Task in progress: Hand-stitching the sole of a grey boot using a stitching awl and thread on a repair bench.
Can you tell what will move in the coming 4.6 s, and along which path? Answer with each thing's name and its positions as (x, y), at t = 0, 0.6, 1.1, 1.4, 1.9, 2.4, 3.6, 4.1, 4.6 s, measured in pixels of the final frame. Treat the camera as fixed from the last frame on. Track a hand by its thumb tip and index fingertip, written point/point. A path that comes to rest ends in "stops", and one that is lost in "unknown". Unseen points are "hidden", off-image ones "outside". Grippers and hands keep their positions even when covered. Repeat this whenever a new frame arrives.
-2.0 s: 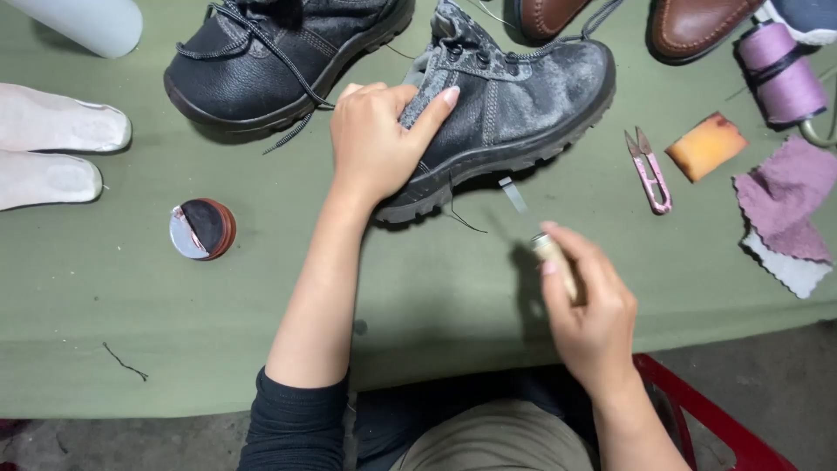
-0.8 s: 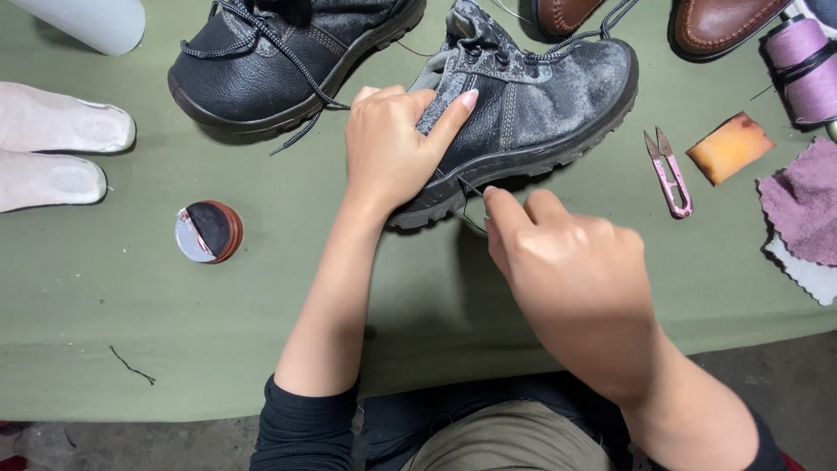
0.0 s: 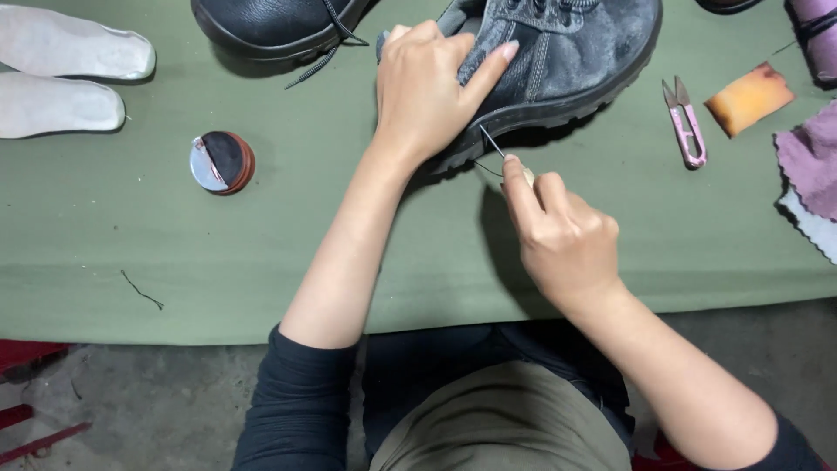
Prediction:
scuffed grey work boot: (539, 65) (536, 79) (534, 77) (534, 84) (535, 84) (532, 90) (517, 133) (517, 90) (527, 61)
wooden-handled stitching awl: (521, 170) (515, 191) (514, 198) (503, 199) (503, 207) (501, 207) (491, 251) (493, 224) (506, 212)
black stitching thread: (485, 167) (485, 167) (485, 167) (485, 167) (485, 167) (485, 167) hidden (416, 107) (500, 147)
left hand: (509, 49)/(456, 82) (476, 155)/(435, 133) (477, 157)/(438, 139) (472, 165)/(437, 146) (473, 162)/(445, 153) (475, 161)/(448, 157) (471, 179)/(458, 191) (443, 143)/(437, 159) (424, 154)/(416, 127)
right hand: (531, 175)/(517, 159) (514, 216)/(506, 180) (515, 213)/(502, 183) (504, 221)/(499, 185) (504, 216)/(495, 190) (504, 205)/(486, 186) (487, 251)/(500, 249) (495, 233)/(500, 211) (507, 224)/(513, 204)

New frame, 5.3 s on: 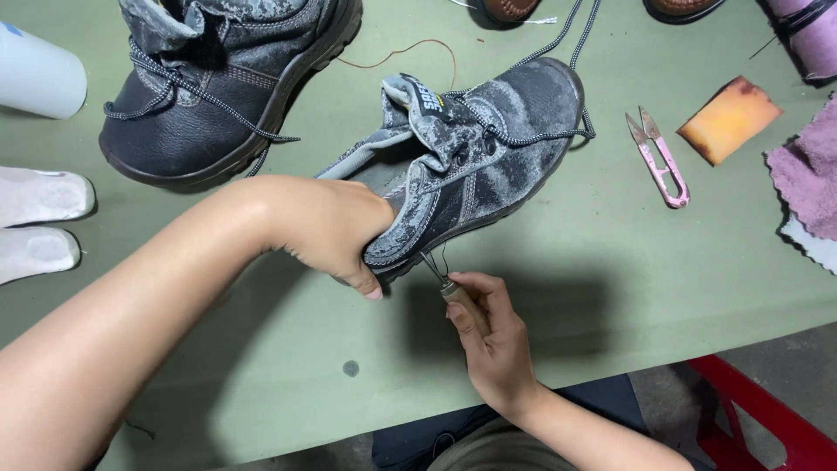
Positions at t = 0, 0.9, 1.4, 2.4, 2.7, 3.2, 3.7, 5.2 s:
scuffed grey work boot: (458, 170) (462, 156) (466, 166) (449, 153) (450, 176) (451, 184) (478, 157) (465, 107)
wooden-handled stitching awl: (454, 293) (475, 289) (484, 289) (458, 286) (470, 291) (474, 294) (473, 263) (452, 214)
black stitching thread: (445, 259) (454, 255) (467, 257) hidden hidden (396, 246) (409, 227) (423, 224)
left hand: (374, 303)/(372, 251) (431, 294)/(363, 248) (359, 191)/(351, 206) (372, 247)/(382, 286) (400, 303)/(404, 277) (444, 309)/(420, 285) (427, 267)/(424, 251) (431, 142)/(378, 152)
right hand: (454, 309)/(455, 280) (483, 303)/(477, 278) (493, 303)/(485, 278) (457, 294)/(447, 266) (464, 297)/(469, 293) (471, 299)/(469, 286) (461, 265)/(459, 254) (451, 219)/(436, 180)

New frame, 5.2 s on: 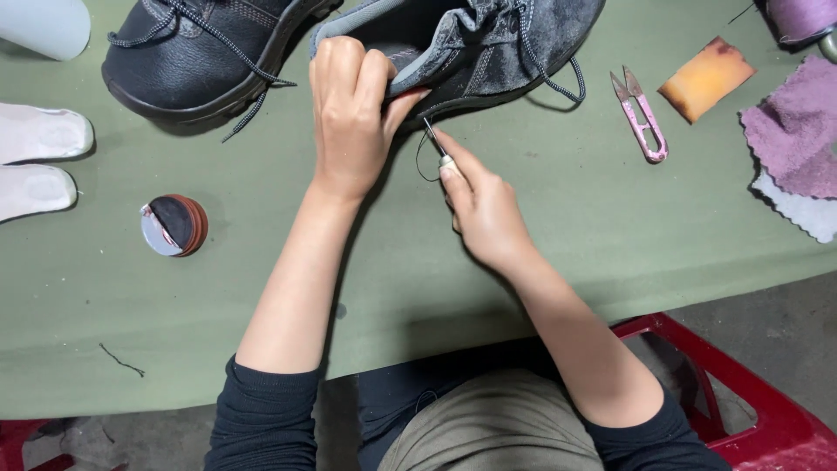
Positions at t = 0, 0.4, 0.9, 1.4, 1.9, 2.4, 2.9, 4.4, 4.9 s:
scuffed grey work boot: (464, 46) (462, 45) (465, 39) (464, 43) (467, 36) stops
wooden-handled stitching awl: (449, 166) (451, 167) (462, 170) (472, 166) (481, 167) (484, 160) (491, 177) (473, 171) (473, 181)
left hand: (431, 80)/(380, 90) (432, 82)/(383, 89) (428, 77)/(385, 84) (429, 89)/(383, 85) (438, 115)/(387, 88) (423, 122)/(391, 76) (426, 124)/(396, 80) (424, 122)/(388, 85) (422, 121)/(388, 84)
right hand: (447, 170)/(434, 134) (448, 180)/(442, 136) (457, 172)/(444, 138) (473, 198)/(463, 152) (489, 186)/(472, 155) (491, 175)/(476, 148) (492, 199)/(486, 161) (475, 176)/(465, 144) (469, 182)/(457, 167)

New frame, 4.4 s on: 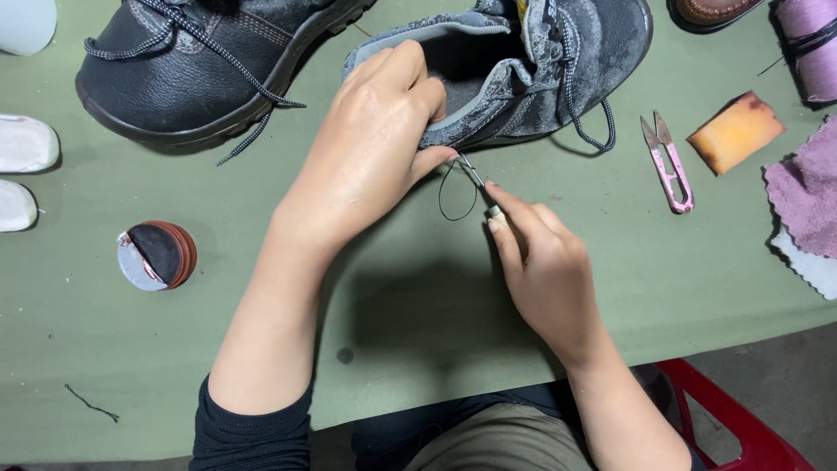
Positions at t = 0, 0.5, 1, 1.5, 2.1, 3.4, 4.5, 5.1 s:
scuffed grey work boot: (507, 72) (507, 73) (506, 72) (508, 73) (508, 72) (494, 90) stops
wooden-handled stitching awl: (496, 215) (494, 223) (502, 212) (504, 213) (470, 242) (596, 241) stops
left hand: (449, 161)/(418, 126) (447, 161)/(418, 124) (448, 161)/(417, 125) (447, 162)/(418, 123) (448, 163)/(417, 125) (408, 104)/(412, 131) (417, 125)/(440, 136) (409, 127)/(390, 124)
right hand: (500, 222)/(491, 187) (492, 227)/(477, 206) (500, 217)/(487, 194) (499, 218)/(485, 197) (469, 253)/(447, 230) (443, 226)/(440, 194) (447, 217)/(428, 201) (447, 216)/(428, 201)

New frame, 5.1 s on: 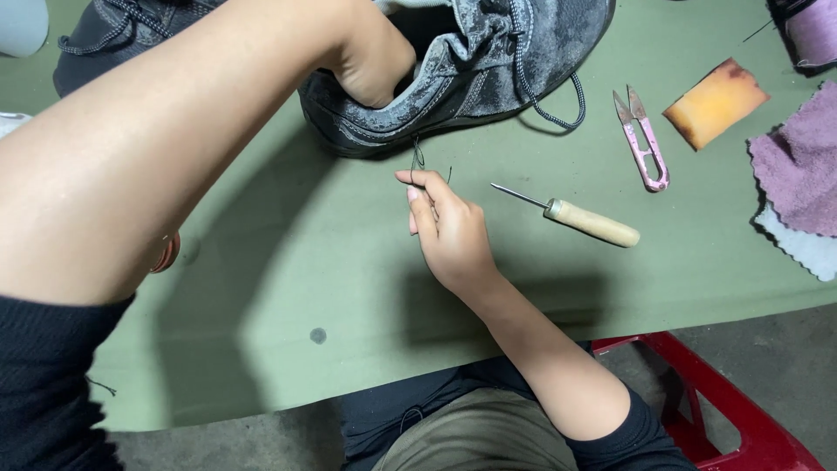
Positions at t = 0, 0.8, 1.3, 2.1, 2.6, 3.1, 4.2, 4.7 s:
black stitching thread: (415, 165) (416, 161) (417, 159) (417, 163) (390, 197) (395, 200) (410, 177) (450, 192)
left hand: (380, 106)/(364, 103) (355, 65)/(364, 71) (343, 55)/(362, 61) (331, 63)/(343, 75) (367, 86)/(394, 103) (363, 110)/(358, 111) (392, 92)/(392, 105) (359, 94)/(376, 108)
right hand: (417, 193)/(401, 179) (422, 190)/(403, 176) (425, 186)/(408, 172) (424, 191)/(406, 173) (428, 305)/(409, 282) (415, 190)/(413, 158) (402, 191)/(382, 188) (508, 254)/(499, 227)

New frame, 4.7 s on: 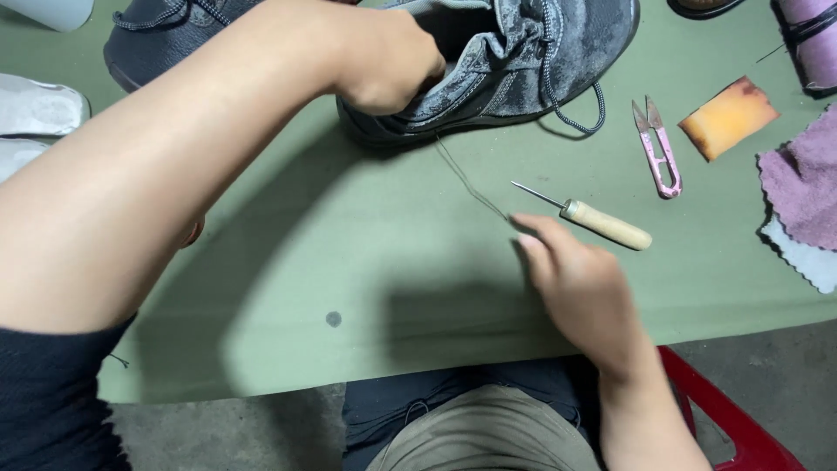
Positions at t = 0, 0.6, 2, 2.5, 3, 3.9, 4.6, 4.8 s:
scuffed grey work boot: (490, 63) (518, 61) (500, 55) (495, 52) (490, 49) (491, 62) (492, 58) (486, 52)
wooden-handled stitching awl: (581, 213) (610, 208) (503, 177) (491, 167) (466, 155) (463, 148) (475, 144) (484, 130)
left hand: (392, 83)/(405, 99) (479, 102)/(418, 81) (456, 40)/(379, 58) (452, 45)/(382, 66) (457, 52)/(384, 70) (457, 39)/(384, 59) (461, 40)/(394, 67) (463, 45)/(409, 68)
right hand: (525, 245)/(517, 220) (611, 232)/(618, 211) (509, 181)/(505, 149) (496, 160)/(486, 169) (462, 162)/(462, 167) (470, 146)/(464, 149) (488, 152)/(469, 149) (481, 143)/(487, 113)

